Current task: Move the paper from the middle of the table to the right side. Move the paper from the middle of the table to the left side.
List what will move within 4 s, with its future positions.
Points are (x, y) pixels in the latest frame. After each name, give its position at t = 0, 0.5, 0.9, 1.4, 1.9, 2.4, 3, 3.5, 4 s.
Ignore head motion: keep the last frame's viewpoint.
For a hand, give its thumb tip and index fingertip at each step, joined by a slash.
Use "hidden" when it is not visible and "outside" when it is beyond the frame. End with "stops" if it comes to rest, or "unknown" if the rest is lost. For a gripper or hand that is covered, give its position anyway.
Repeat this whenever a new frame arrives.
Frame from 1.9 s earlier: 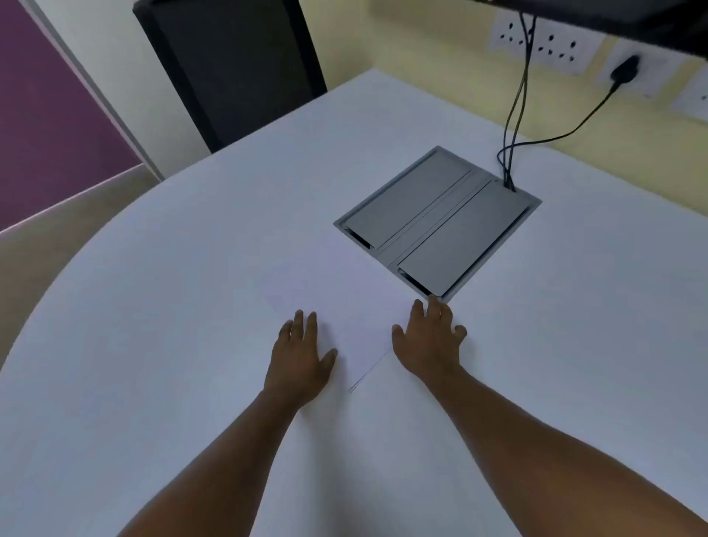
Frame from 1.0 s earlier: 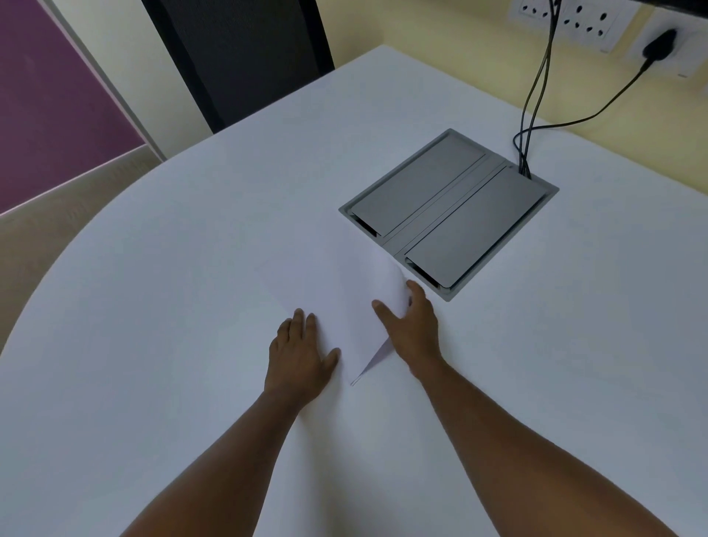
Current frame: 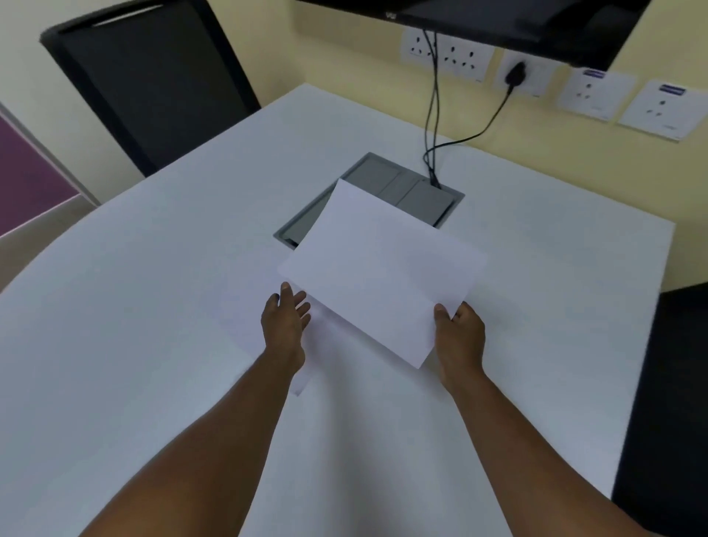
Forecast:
white paper sheet: (382, 269) (479, 278) (520, 303) (529, 312) (525, 313) (502, 324) stops
left hand: (287, 287)/(286, 295) (391, 283)/(393, 299) (440, 293)/(437, 312) (442, 301)/(445, 317) (443, 302)/(437, 323) (389, 315)/(381, 328) (296, 321)/(289, 331) (273, 345)/(254, 336) (273, 345)/(252, 333)
right hand: (440, 305)/(435, 303) (534, 318)/(531, 313) (575, 334)/(571, 340) (586, 343)/(590, 350) (579, 347)/(593, 350) (547, 327)/(555, 333) (365, 299)/(374, 290) (332, 324)/(352, 302) (308, 303)/(341, 288)

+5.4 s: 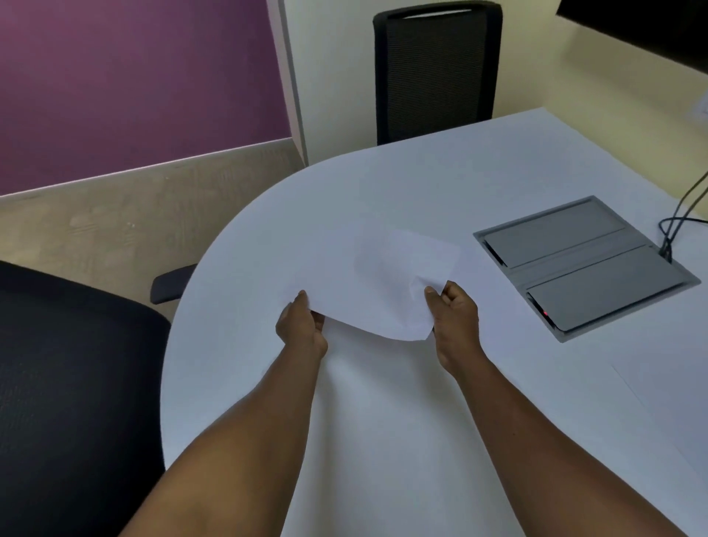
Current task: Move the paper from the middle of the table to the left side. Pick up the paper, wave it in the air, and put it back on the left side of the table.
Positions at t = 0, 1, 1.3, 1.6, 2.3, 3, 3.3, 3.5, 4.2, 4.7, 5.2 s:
white paper sheet: (371, 279) (273, 356) (272, 361) (278, 362) (286, 357) (274, 356) stops
white paper sheet: (489, 304) (489, 304) (489, 304) (489, 304) (489, 304) (489, 304) (489, 304) (489, 304) (466, 300) (477, 284) (459, 240)
left hand: (311, 293)/(309, 295) (190, 422)/(182, 430) (190, 419)/(185, 426) (192, 419)/(181, 416) (208, 416)/(198, 409) (286, 368)/(282, 358) (358, 320)/(362, 309) (408, 323)/(402, 303) (446, 351)/(430, 323) (443, 325)/(417, 314) (396, 290)/(399, 297)
right hand: (427, 291)/(421, 283) (331, 337)/(336, 333) (333, 345)/(339, 337) (338, 346)/(345, 338) (351, 340)/(361, 328) (434, 300)/(441, 287) (470, 294)/(476, 281) (492, 306)/(505, 298) (517, 311)/(532, 314) (556, 330)/(542, 313) (545, 299)/(530, 280)

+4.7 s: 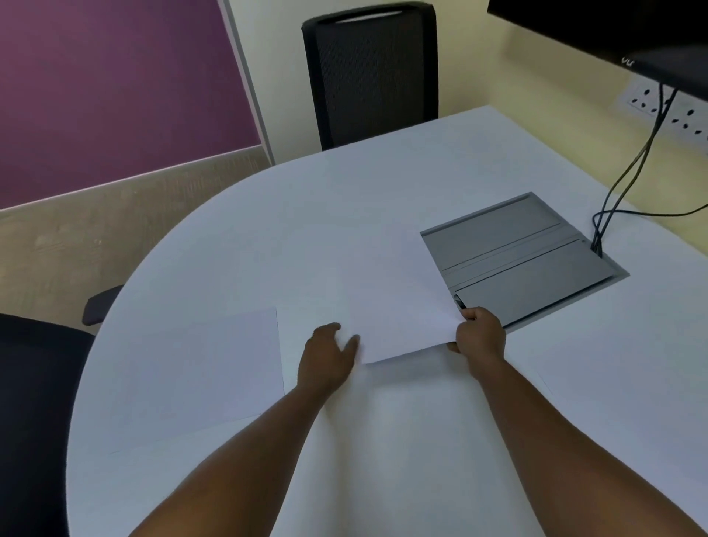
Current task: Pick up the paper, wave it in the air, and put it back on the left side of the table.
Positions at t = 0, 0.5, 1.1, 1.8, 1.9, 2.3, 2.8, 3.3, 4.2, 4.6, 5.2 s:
white paper sheet: (396, 290) (346, 250) outside outside outside outside outside outside outside outside outside
left hand: (355, 334)/(335, 324) (278, 306)/(286, 311) outside outside outside outside outside outside outside outside outside
right hand: (470, 333)/(459, 316) (437, 305)/(423, 287) (172, 370)/(119, 361) outside outside outside outside outside outside outside outside

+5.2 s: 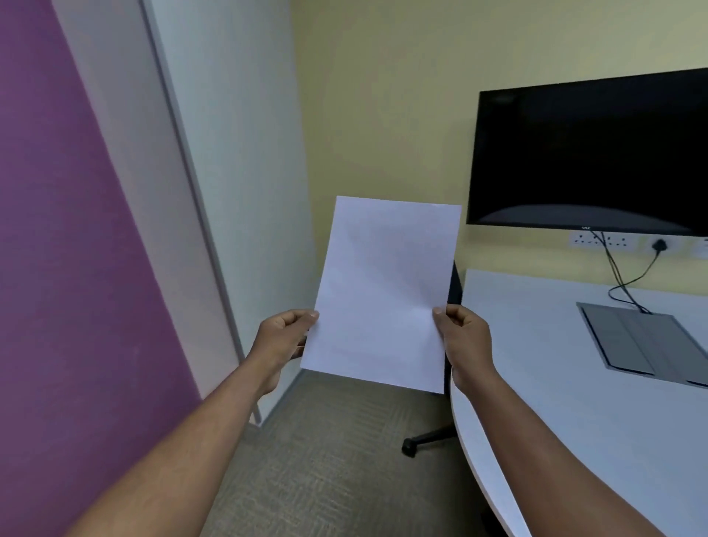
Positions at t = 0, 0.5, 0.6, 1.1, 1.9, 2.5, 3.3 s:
white paper sheet: (385, 291) (454, 235) (463, 231) (491, 224) (522, 269) (513, 307) (510, 326)
left hand: (315, 314)/(320, 317) (405, 272)/(404, 278) (418, 264)/(417, 272) (446, 242)/(449, 244) (476, 267)/(475, 268) (474, 301)/(475, 300) (475, 314)/(474, 316)
right hand: (435, 309)/(430, 312) (487, 261)/(480, 265) (492, 259)/(486, 262) (510, 249)/(508, 251) (553, 285)/(549, 290) (543, 323)/(542, 327) (543, 340)/(536, 346)

